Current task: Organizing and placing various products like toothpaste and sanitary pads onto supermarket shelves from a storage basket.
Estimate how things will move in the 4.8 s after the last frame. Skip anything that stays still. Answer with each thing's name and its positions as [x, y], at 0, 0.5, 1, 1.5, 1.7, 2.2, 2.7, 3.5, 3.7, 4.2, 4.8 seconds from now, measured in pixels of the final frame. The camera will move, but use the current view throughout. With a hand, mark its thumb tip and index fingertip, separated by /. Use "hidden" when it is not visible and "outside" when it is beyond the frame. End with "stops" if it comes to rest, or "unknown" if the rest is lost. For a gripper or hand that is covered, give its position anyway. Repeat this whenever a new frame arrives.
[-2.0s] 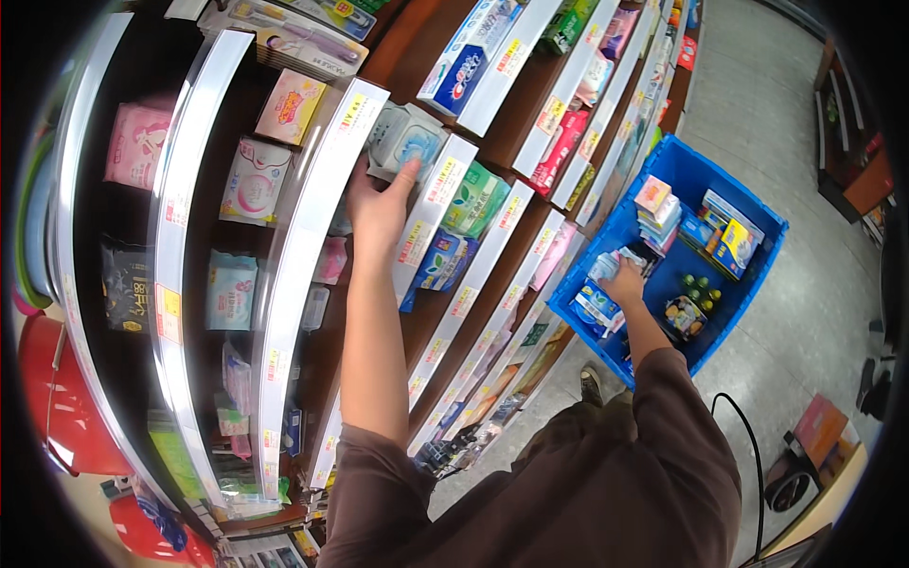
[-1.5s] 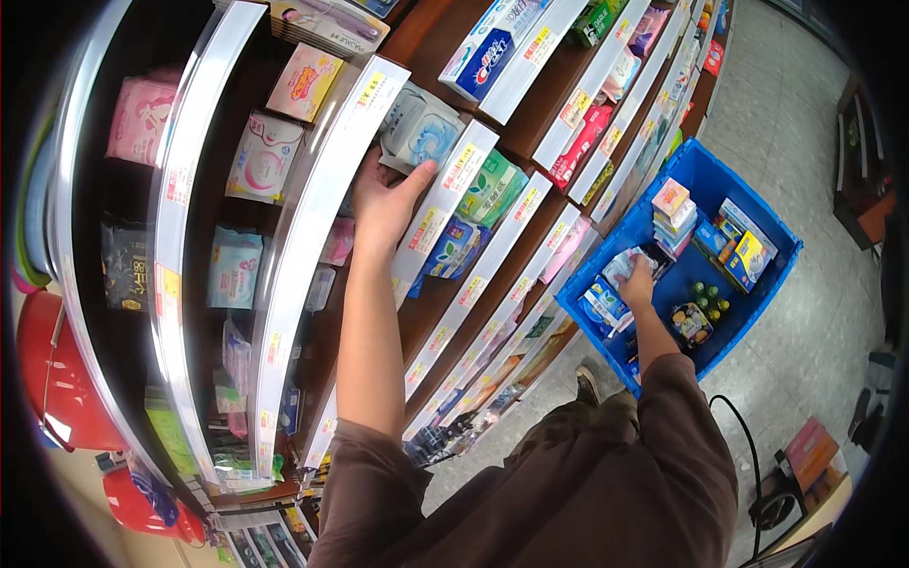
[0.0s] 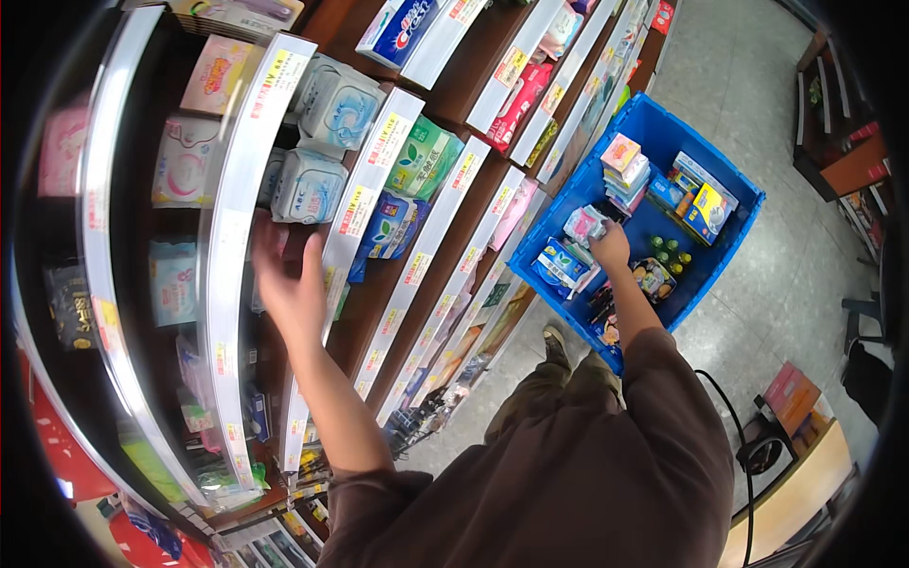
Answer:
pink-white ABC pad pack: [585, 226] [585, 220] [461, 362] [289, 360] [280, 315] [301, 252] [286, 281] [289, 260] stops
pale green ABC pad pack: hidden hidden [588, 231] [588, 231] [588, 231] [588, 231] [586, 227] [565, 244] [450, 326] [397, 385] [398, 394]
left hand: [310, 240]/[271, 222] [481, 376]/[478, 364] [465, 384]/[438, 348] [306, 373]/[262, 365] [290, 331]/[267, 321] [299, 276]/[278, 259] [287, 303]/[259, 286] [325, 320]/[290, 305] [396, 377]/[379, 345] [371, 398]/[388, 377] [385, 419]/[385, 396]
right hand: [594, 237]/[606, 224] [584, 234]/[601, 214] [475, 380]/[482, 346] [400, 412]/[397, 393] [446, 387]/[448, 373] [608, 252]/[615, 243] [594, 247]/[608, 214] [548, 266]/[591, 232] [450, 350]/[472, 308] [405, 417]/[409, 373] [408, 419]/[406, 392]

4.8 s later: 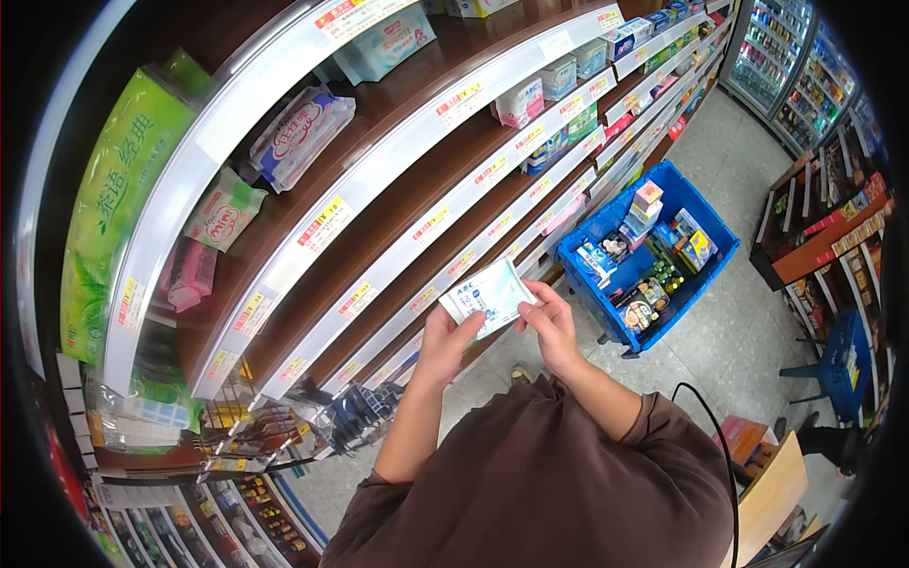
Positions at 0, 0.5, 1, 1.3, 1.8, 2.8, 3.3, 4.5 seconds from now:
pale green ABC pad pack: [487, 298] [434, 199] [400, 156] [382, 172] [448, 142] [472, 133] stops
pale white pad pack: hidden hidden [432, 120] [432, 120] hidden hidden [374, 173] hidden
left hand: [481, 314]/[478, 294] [435, 225]/[408, 196] [388, 179]/[359, 166] [360, 202]/[324, 185] [427, 180]/[392, 160] [336, 142]/[320, 145] [369, 188]/[339, 163] [390, 316]/[394, 313]
right hand: [524, 306]/[517, 284] [528, 299]/[528, 287] [607, 273]/[607, 267] [620, 257]/[619, 253] [603, 262]/[601, 257] [588, 267]/[587, 260] [597, 261]/[595, 256] [611, 268]/[622, 250]

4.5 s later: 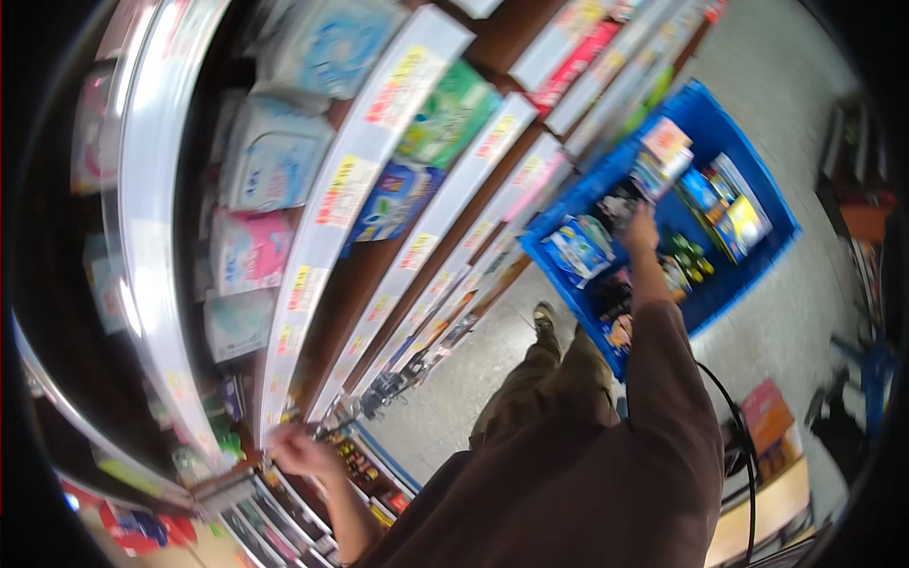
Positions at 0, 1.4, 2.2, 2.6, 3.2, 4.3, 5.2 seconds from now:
black floral pad pack: [618, 210] [295, 423] [254, 349] [238, 385] hidden [245, 373] [245, 373]
black floral pad pack: hidden hidden [619, 208] [619, 208] [620, 209] [279, 456] [254, 385]
left hand: [298, 428]/[300, 425] [315, 415]/[278, 413] [273, 363]/[253, 341] [260, 389]/[239, 370] [249, 406]/[222, 383] [299, 445]/[271, 447] [271, 398]/[260, 389]
right hand: [623, 230]/[641, 202] [373, 425]/[356, 402] [575, 289]/[587, 277] [626, 225]/[643, 219] [621, 209]/[635, 222] [370, 434]/[362, 415] [496, 350]/[497, 343]

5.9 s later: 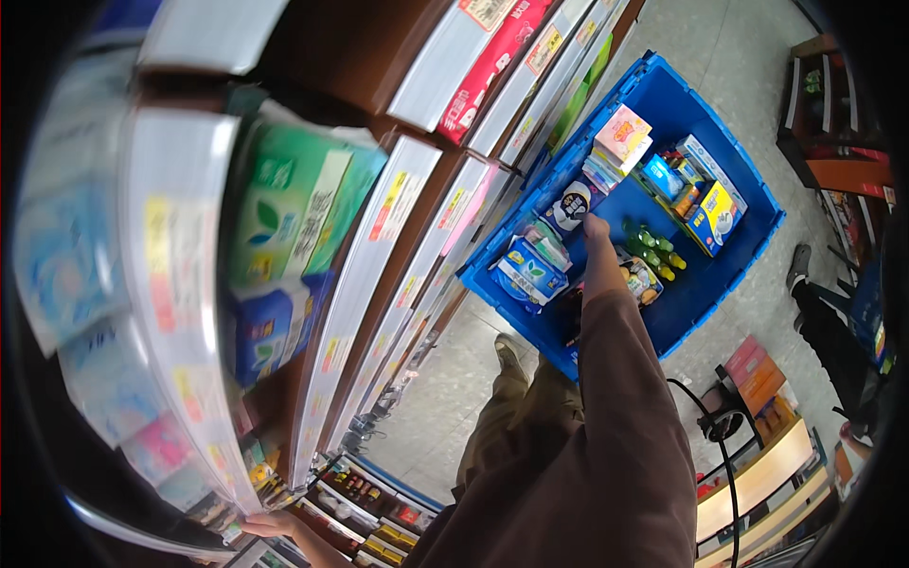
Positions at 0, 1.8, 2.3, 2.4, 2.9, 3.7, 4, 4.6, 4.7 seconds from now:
dark blue 420 pad pack: [571, 207] outside [238, 523] stops
peach-pink pad pack: [622, 132] [622, 132] [622, 132] [622, 132] [622, 132] [622, 132] [622, 132] [630, 134] [635, 147]
left hand: [247, 517]/[243, 511] [297, 537]/[281, 545] [238, 497]/[223, 486] [242, 498]/[225, 485] [259, 501]/[253, 500] [472, 454]/[456, 428] [513, 469]/[499, 440] [514, 461]/[498, 439] [516, 456]/[501, 432]
right hand: [580, 215]/[587, 220] [319, 561]/outside [374, 534]/[370, 539] [376, 531]/[374, 536] [395, 512]/[396, 514] [601, 269]/[627, 248] [614, 206]/[663, 169] [617, 146]/[660, 114] [614, 165]/[659, 136]

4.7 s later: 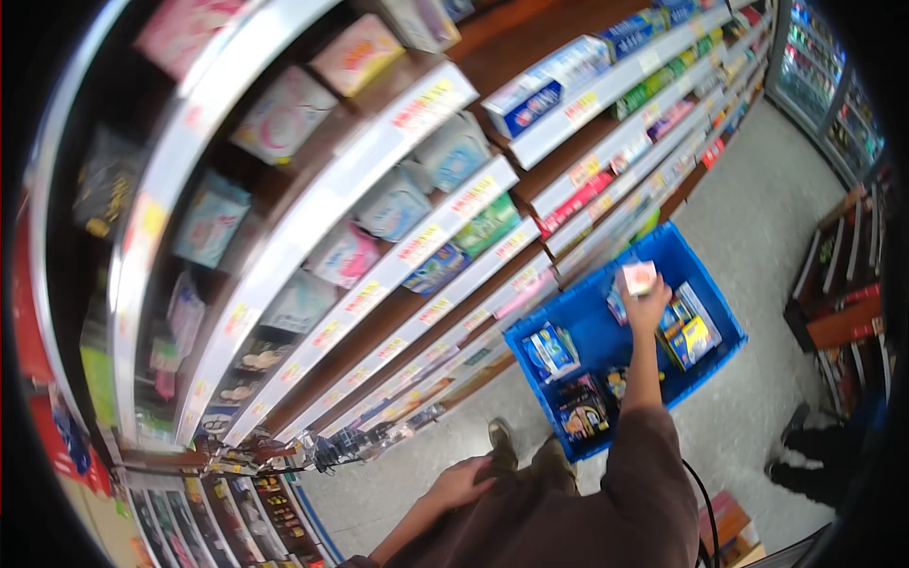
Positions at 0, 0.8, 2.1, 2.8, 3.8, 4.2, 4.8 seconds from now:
peach-pink pad pack: [639, 277] [401, 36] [356, 78] stops
white ABC pack with pink swirl: [621, 294] [621, 294] [621, 294] [629, 289] [239, 238] [246, 184] [272, 160]
sky blue pad pack with pink label: hidden hidden hidden hidden [633, 342] [633, 342] [631, 299]
left hand: [494, 479]/[488, 459] [442, 467]/[438, 444] [437, 475]/[435, 454] [450, 460]/[448, 446] [217, 246]/[200, 219] [201, 189]/[220, 177] [255, 187]/[235, 166]
right hand: [624, 288]/[658, 273] [399, 72]/[476, 9] [635, 278]/[662, 264] [628, 298]/[656, 280] [438, 303]/[463, 270] [468, 264]/[480, 242] [639, 250]/[649, 248]

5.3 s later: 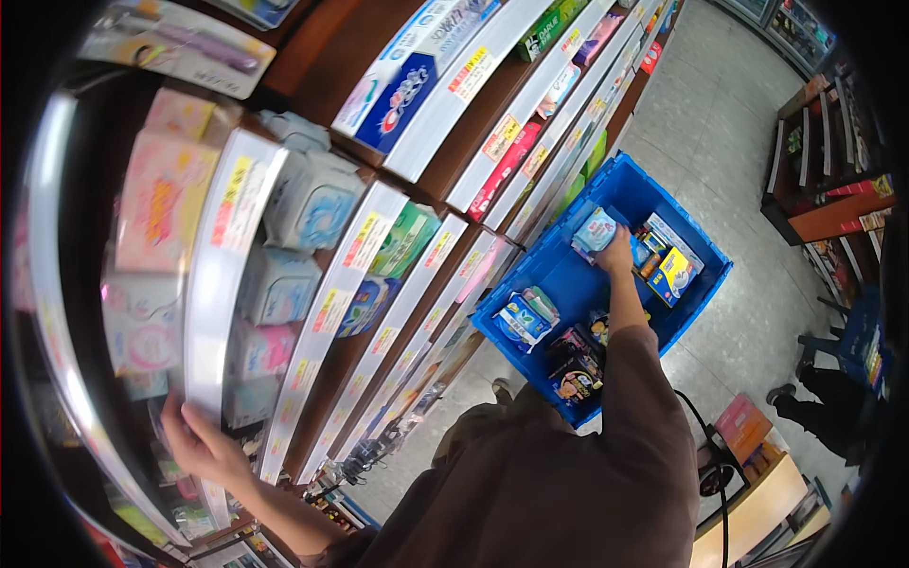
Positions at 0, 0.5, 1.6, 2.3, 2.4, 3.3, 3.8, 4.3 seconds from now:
sky blue pad pack with pink label: [595, 230] [593, 236] [206, 539] [156, 416] [156, 412] [156, 425] stops
purple-white patterned pad pack: hidden hidden [575, 297] [575, 297] [578, 286] [590, 241] [607, 237] [336, 477]
left hand: [183, 407]/[173, 393] [178, 425]/[170, 414] [256, 478]/[208, 519] [185, 417]/[160, 393] [179, 422]/[159, 399] [163, 484]/[156, 479] [194, 456]/[182, 449] [337, 523]/[290, 507]
right hand: [596, 254]/[622, 221] [593, 256]/[620, 219] [322, 460]/[292, 476] [483, 324]/[487, 310] [547, 277]/[553, 266] [587, 260]/[608, 223] [592, 249]/[637, 229] [376, 482]/[357, 436]

